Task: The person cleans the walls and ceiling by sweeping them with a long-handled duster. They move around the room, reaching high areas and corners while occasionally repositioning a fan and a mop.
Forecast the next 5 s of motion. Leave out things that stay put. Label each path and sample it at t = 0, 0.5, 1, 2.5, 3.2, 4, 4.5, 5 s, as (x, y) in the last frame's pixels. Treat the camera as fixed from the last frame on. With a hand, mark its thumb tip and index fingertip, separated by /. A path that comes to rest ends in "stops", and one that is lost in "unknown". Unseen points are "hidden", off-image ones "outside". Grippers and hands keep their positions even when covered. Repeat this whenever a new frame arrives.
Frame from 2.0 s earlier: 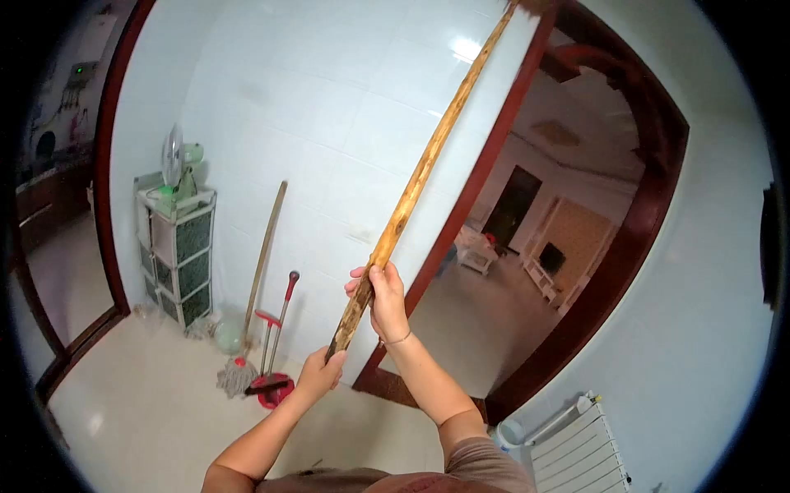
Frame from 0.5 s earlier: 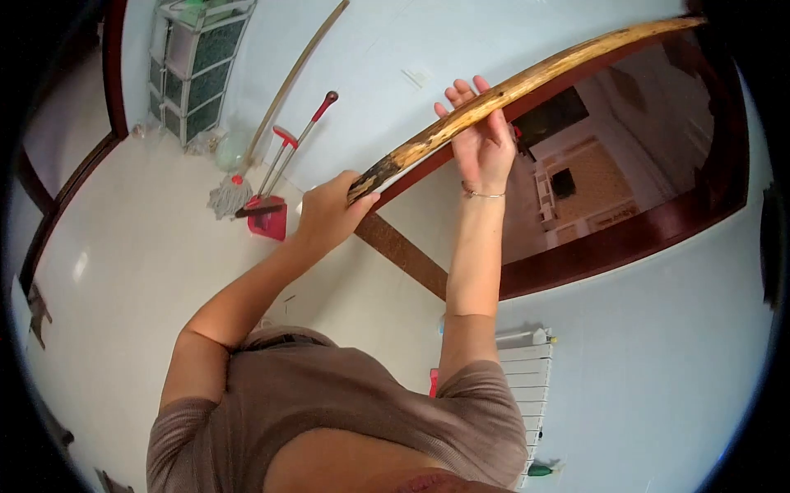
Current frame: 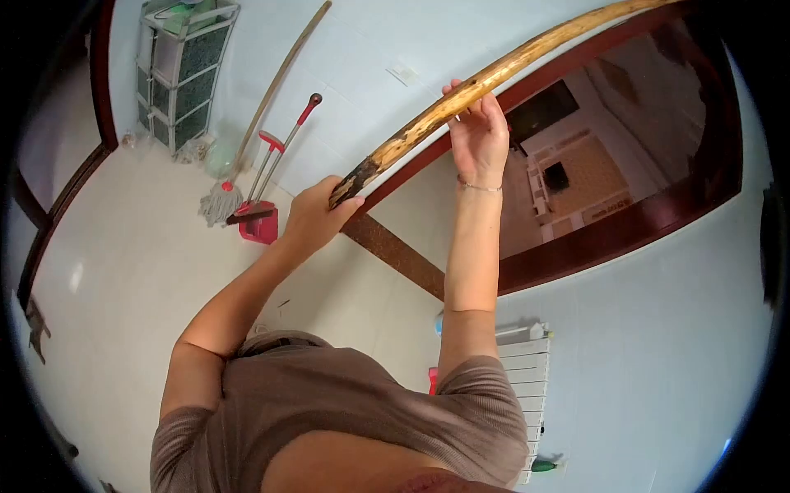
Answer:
long wooden-handled duster with brown bristles: (509, 67) (511, 65) (520, 51) (544, 60) (599, 15) (444, 80) (498, 15) outside
left hand: (359, 197)/(343, 192) (357, 195)/(343, 195) (364, 208)/(351, 216) (372, 243)/(368, 254) (511, 65)/(500, 81) (250, 302)/(243, 292) (351, 147)/(342, 165) (412, 17)/(400, 35)
right hand: (493, 92)/(473, 75) (490, 88)/(475, 99) (511, 37)/(498, 18) (432, 151)/(435, 137) (554, 15)/(547, 21) (270, 260)/(275, 250) (392, 82)/(394, 84) outside

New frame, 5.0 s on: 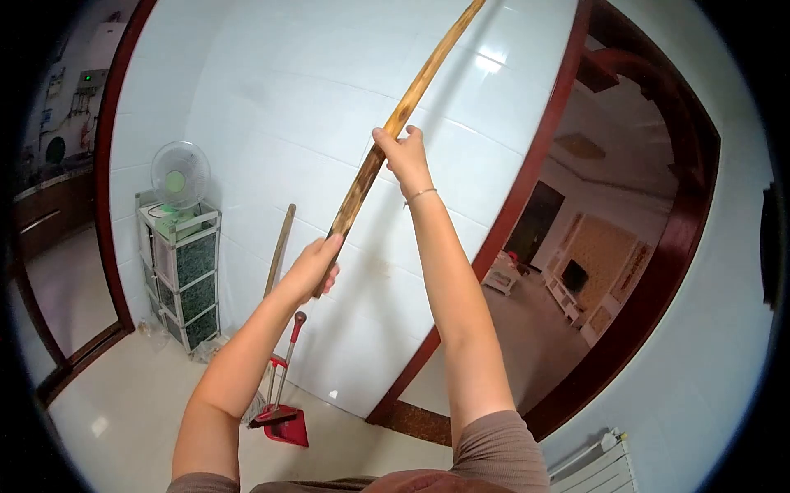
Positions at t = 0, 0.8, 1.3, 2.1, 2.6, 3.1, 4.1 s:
long wooden-handled duster with brown bristles: (411, 99) (299, 331) (306, 281) (326, 163) (315, 185) (306, 206) (315, 97)
left hand: (338, 235)/(336, 258) outside (185, 490)/(182, 490) (235, 369)/(232, 364) unknown
right hand: (374, 131)/(401, 133) (201, 421)/(212, 413) (215, 362)/(229, 356) (303, 175)/(317, 173) unknown

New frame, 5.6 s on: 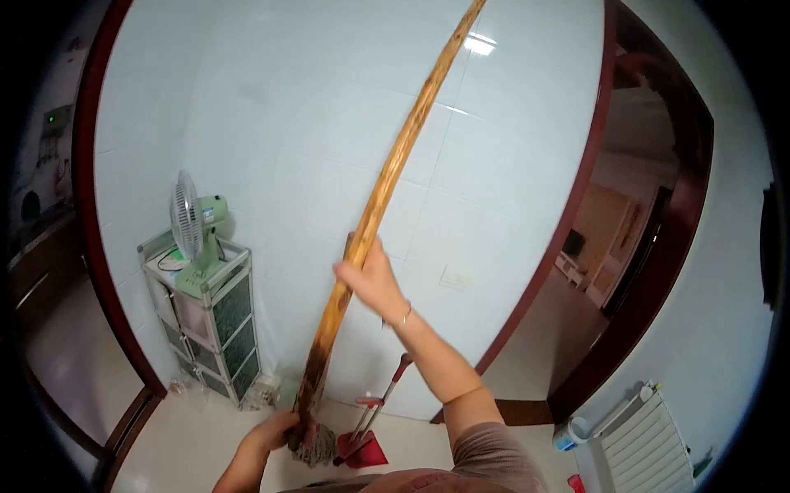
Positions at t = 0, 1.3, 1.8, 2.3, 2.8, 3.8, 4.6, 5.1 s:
long wooden-handled duster with brown bristles: (389, 179) hidden (298, 220) (334, 117) (290, 41) (271, 51) (225, 93) (194, 43)

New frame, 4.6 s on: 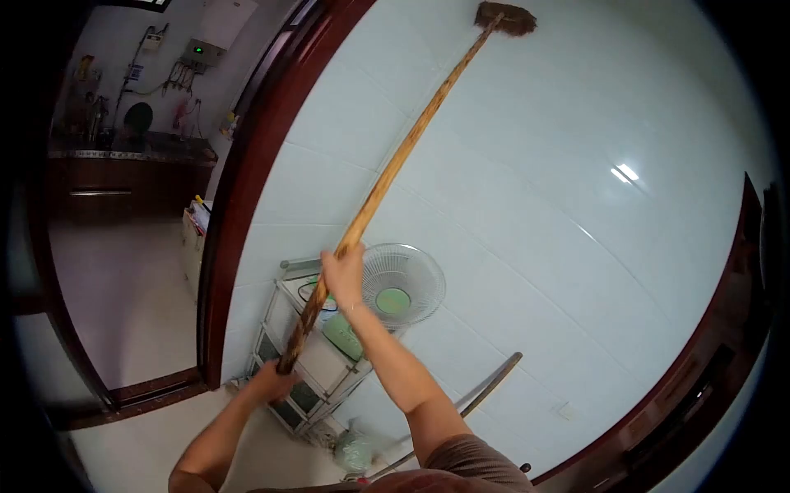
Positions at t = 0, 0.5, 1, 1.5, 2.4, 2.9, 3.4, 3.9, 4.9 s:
long wooden-handled duster with brown bristles: (395, 166) (374, 97) (357, 89) (311, 186) (418, 96) (382, 163) (334, 184) (427, 81) (377, 222)
left hand: (302, 373)/(291, 378) (309, 211)/(294, 216) (284, 193)/(267, 199) (177, 417)/(171, 418) (336, 235)/(321, 239) (215, 372)/(211, 373) (172, 403)/(172, 404) (309, 258)/(296, 260) (181, 415)/(177, 414)
right hand: (329, 247)/(347, 240) (342, 188)/(367, 181) (341, 215)/(354, 205) (224, 270)/(224, 266) (419, 75)/(410, 85) (281, 235)/(280, 243) (222, 267)/(229, 266) (419, 84)/(420, 94) (241, 307)/(249, 307)

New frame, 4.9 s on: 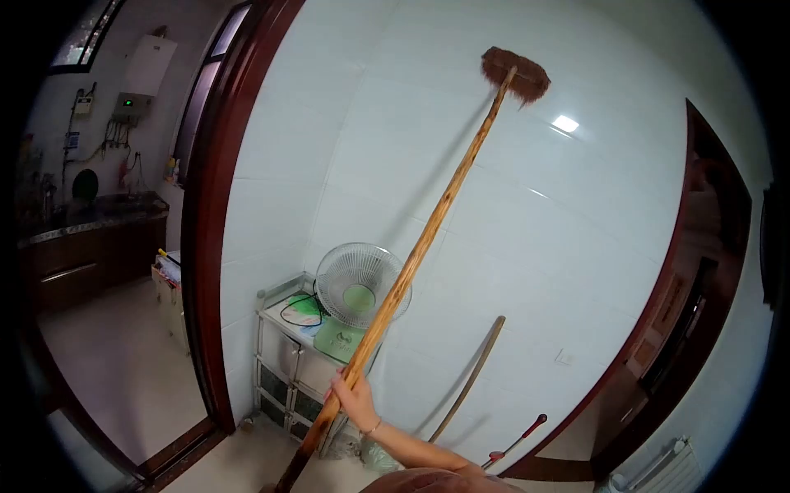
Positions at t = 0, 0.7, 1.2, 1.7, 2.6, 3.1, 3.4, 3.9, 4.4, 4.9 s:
long wooden-handled duster with brown bristles: (417, 253) (465, 136) (412, 196) (403, 281) (454, 293) (403, 408) (438, 376) (479, 345) (440, 435) (394, 479)
left hand: (293, 490)/(285, 490) (413, 247)/(407, 261) (306, 399)/(296, 402) outside (330, 487)/(317, 489) outside outside outside outside unknown
right hand: (336, 369)/(340, 366) (470, 102)/(467, 111) (361, 255)/(362, 262) (291, 429)/(296, 419) (390, 372)/(391, 368) outside (342, 486)/(343, 483) (479, 360)/(495, 344) (389, 479)/(401, 468) outside

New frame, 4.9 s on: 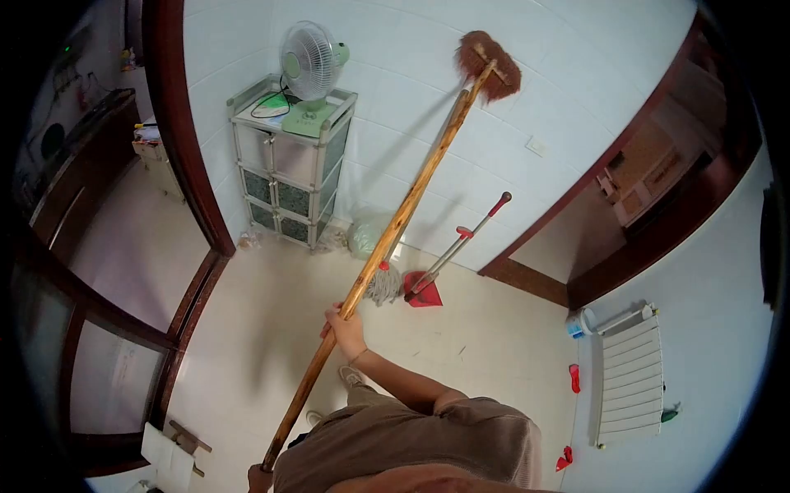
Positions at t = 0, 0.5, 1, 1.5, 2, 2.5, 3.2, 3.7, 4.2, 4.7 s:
long wooden-handled duster with brown bristles: (389, 240) (466, 186) (399, 256) (436, 245) (490, 202) (410, 216) (347, 261) (339, 286) (343, 236) (370, 139)
left hand: (274, 466)/(268, 469) (310, 363)/(302, 365) (248, 448)/(244, 451) (253, 418)/(249, 422) (299, 345)/(293, 349) (280, 432)/(275, 434) outside outside (317, 479)/(310, 483) (315, 386)/(304, 391)
right hand: (329, 309)/(334, 304) (437, 193)/(439, 190) (343, 301)/(347, 298) (382, 279)/(383, 273) (458, 204)/(460, 203) (357, 261)/(364, 254) (307, 335)/(312, 331) (307, 358)/(311, 361) (310, 308)/(316, 310) (343, 154)/(348, 154)

